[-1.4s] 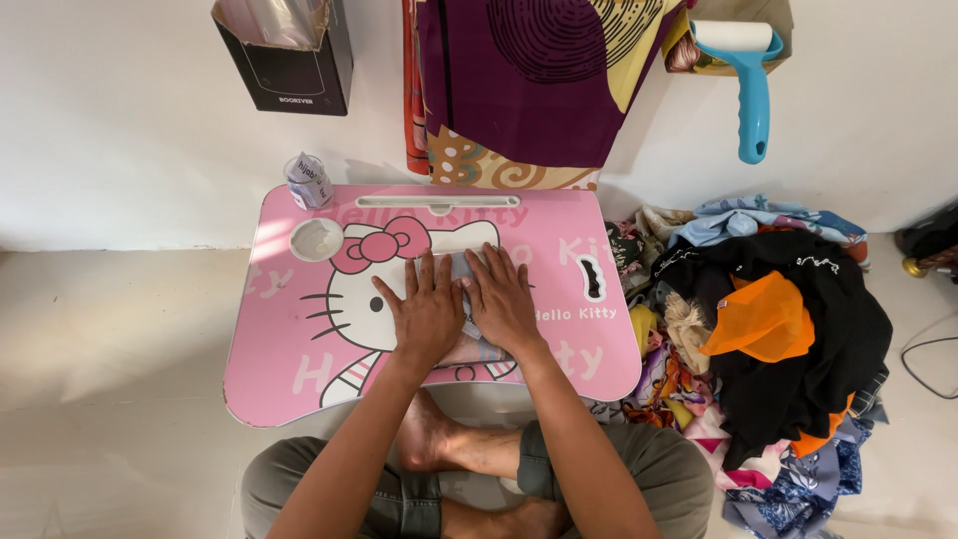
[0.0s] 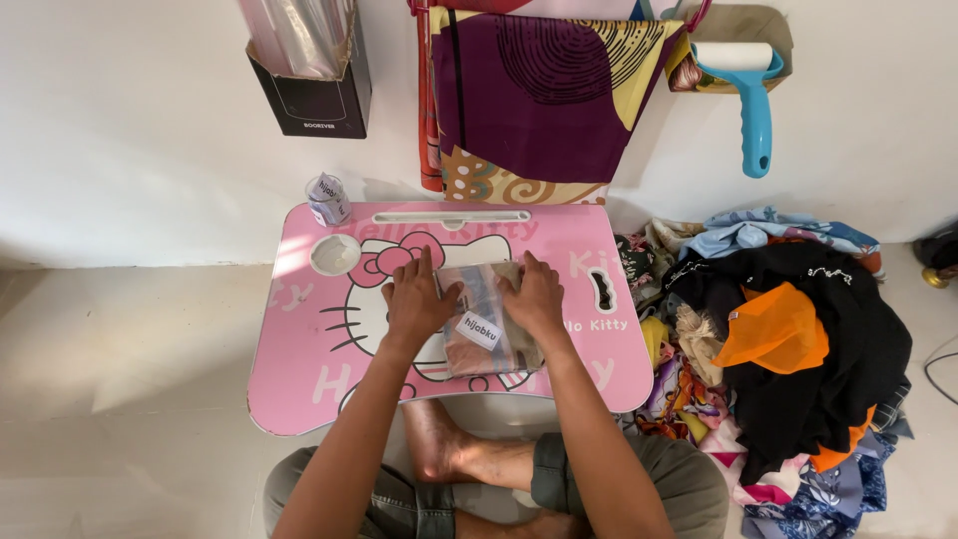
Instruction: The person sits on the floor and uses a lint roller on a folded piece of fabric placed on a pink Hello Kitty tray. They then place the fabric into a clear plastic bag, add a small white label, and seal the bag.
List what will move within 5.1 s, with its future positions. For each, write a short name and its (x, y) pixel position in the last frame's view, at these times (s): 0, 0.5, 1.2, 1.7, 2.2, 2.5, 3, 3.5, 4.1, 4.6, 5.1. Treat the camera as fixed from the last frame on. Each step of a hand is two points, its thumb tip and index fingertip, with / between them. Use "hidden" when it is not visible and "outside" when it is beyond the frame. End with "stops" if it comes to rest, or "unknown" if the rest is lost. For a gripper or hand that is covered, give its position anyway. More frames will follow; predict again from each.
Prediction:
left hand: (456, 288)/(426, 249) (454, 287)/(436, 268) (480, 307)/(470, 285) (469, 271)/(462, 281) (473, 294)/(457, 315) (470, 297)/(438, 294) (500, 300)/(479, 274) stops
right hand: (498, 282)/(523, 256) (503, 289)/(519, 270) (536, 299)/(546, 282) (539, 274)/(533, 286) (523, 295)/(531, 305) (515, 296)/(535, 294) (489, 299)/(487, 268) stops

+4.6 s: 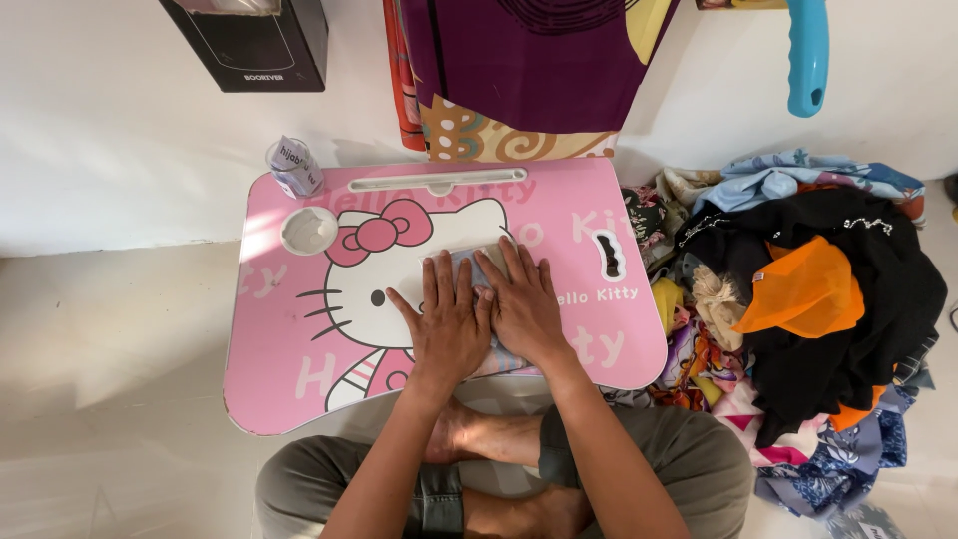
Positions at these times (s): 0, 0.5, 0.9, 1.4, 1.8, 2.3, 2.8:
left hand: (492, 292)/(467, 264) (490, 293)/(467, 264) (493, 294)/(468, 265) (495, 296)/(469, 266) (493, 300)/(467, 270) (490, 319)/(465, 287) (459, 307)/(406, 253)
right hand: (477, 290)/(476, 257) (476, 291)/(476, 256) (478, 291)/(478, 256) (481, 294)/(480, 257) (479, 294)/(478, 257) (486, 297)/(512, 246) (528, 288)/(554, 237)

